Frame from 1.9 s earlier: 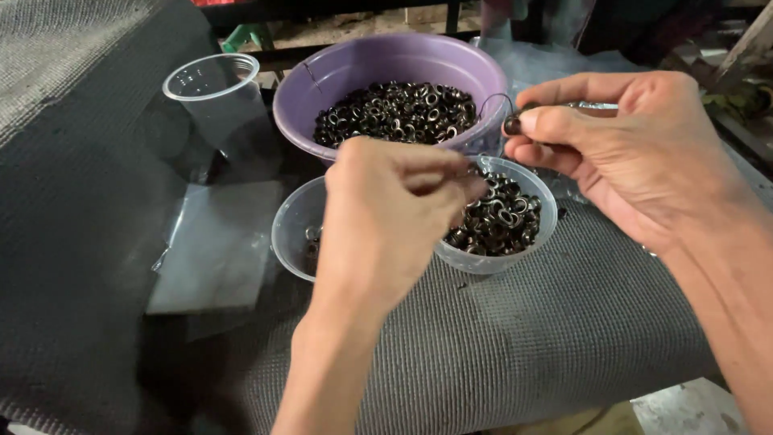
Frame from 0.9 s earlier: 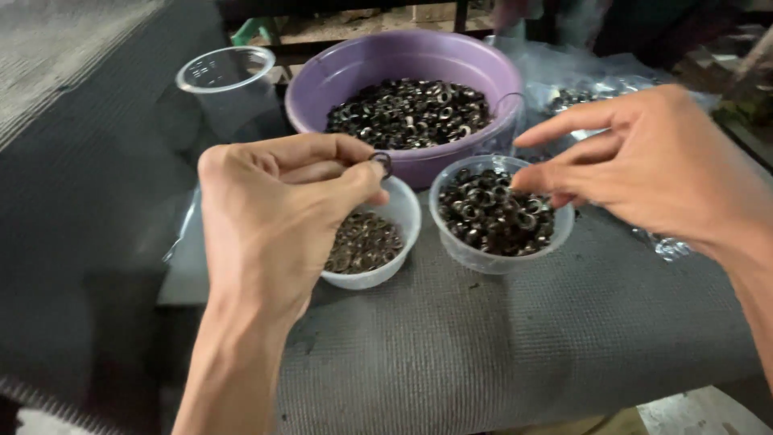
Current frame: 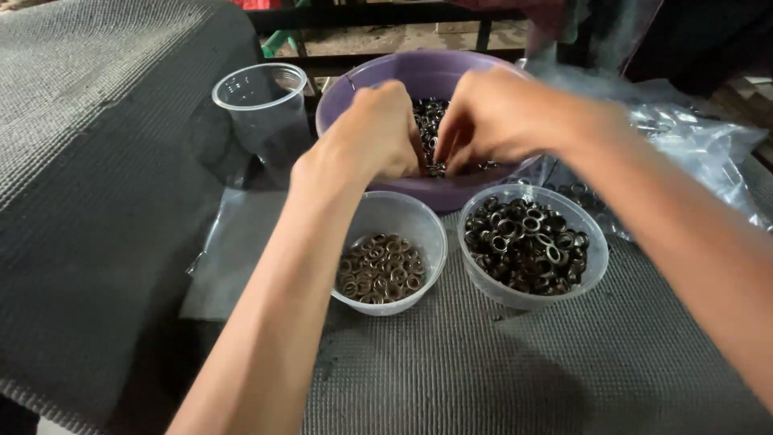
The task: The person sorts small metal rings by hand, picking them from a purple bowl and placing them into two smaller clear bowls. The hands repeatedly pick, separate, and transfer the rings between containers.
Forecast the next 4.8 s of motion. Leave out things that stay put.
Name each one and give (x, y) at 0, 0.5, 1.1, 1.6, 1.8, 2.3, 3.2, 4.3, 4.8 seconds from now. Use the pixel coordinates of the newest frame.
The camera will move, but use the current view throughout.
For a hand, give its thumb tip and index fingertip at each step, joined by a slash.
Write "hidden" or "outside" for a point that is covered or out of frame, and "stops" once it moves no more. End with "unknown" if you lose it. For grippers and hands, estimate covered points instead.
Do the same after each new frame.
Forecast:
left hand: (398, 174)/(420, 160) (403, 174)/(409, 150) (420, 126)/(429, 106) (428, 116)/(427, 107) (429, 121)/(433, 107) (435, 120)/(432, 101) (442, 116)/(435, 108) (469, 120)/(442, 94) (551, 170)/(546, 164)
right hand: (451, 177)/(437, 168) (441, 167)/(435, 162) (453, 143)/(422, 139) (445, 135)/(440, 109) (448, 124)/(442, 102) (454, 116)/(442, 95) (465, 110)/(470, 99) (459, 96)/(465, 76) (581, 127)/(565, 123)

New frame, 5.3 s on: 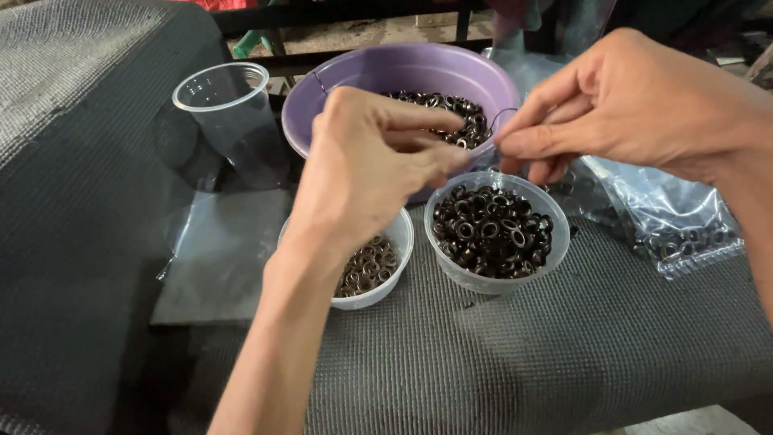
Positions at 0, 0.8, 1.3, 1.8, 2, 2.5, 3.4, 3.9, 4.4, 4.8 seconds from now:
small bunch of dark metal rings: hidden hidden hidden hidden (385, 126) (377, 111) (375, 104) (342, 101) (298, 145) (397, 161)
left hand: (473, 156)/(467, 121) (434, 125)/(436, 111) (359, 161)/(374, 135) (389, 137)/(395, 122) (389, 130)/(388, 123) (381, 108)/(379, 100) (374, 102)/(373, 93) (354, 97)/(350, 94) (305, 143)/(307, 136) (405, 159)/(416, 152)
right hand: (500, 153)/(494, 151) (519, 160)/(497, 166) (463, 131)/(403, 147) (416, 141)/(405, 137) (412, 140)/(417, 116) (424, 115)/(420, 102) (390, 101)/(381, 94) (391, 104)/(386, 102) (350, 195)/(341, 181) (403, 175)/(394, 143)

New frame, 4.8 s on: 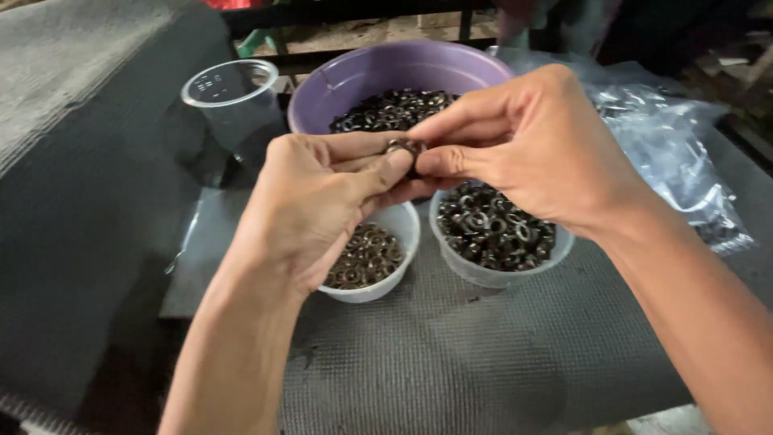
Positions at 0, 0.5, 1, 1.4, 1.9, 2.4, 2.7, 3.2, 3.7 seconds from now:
small bunch of dark metal rings: (407, 156) (475, 163) (422, 168) (469, 171) hidden hidden hidden hidden hidden
small dark metal ring: hidden (507, 145) (503, 151) (537, 143) (532, 142) (550, 148) (555, 151) hidden hidden
left hand: (415, 154)/(426, 147) (479, 159)/(481, 142) (422, 153)/(423, 152) (475, 169)/(474, 164) (435, 167)/(434, 149) (492, 186)/(492, 163) (468, 176)/(475, 127) (394, 145)/(379, 112) (215, 160)/(212, 152)
right hand: (413, 170)/(405, 138) (508, 153)/(505, 135) (502, 157)/(498, 140) (534, 149)/(535, 134) (531, 149)/(530, 132) (550, 156)/(550, 134) (554, 163)/(552, 134) (525, 202)/(529, 158) (497, 270)/(506, 155)

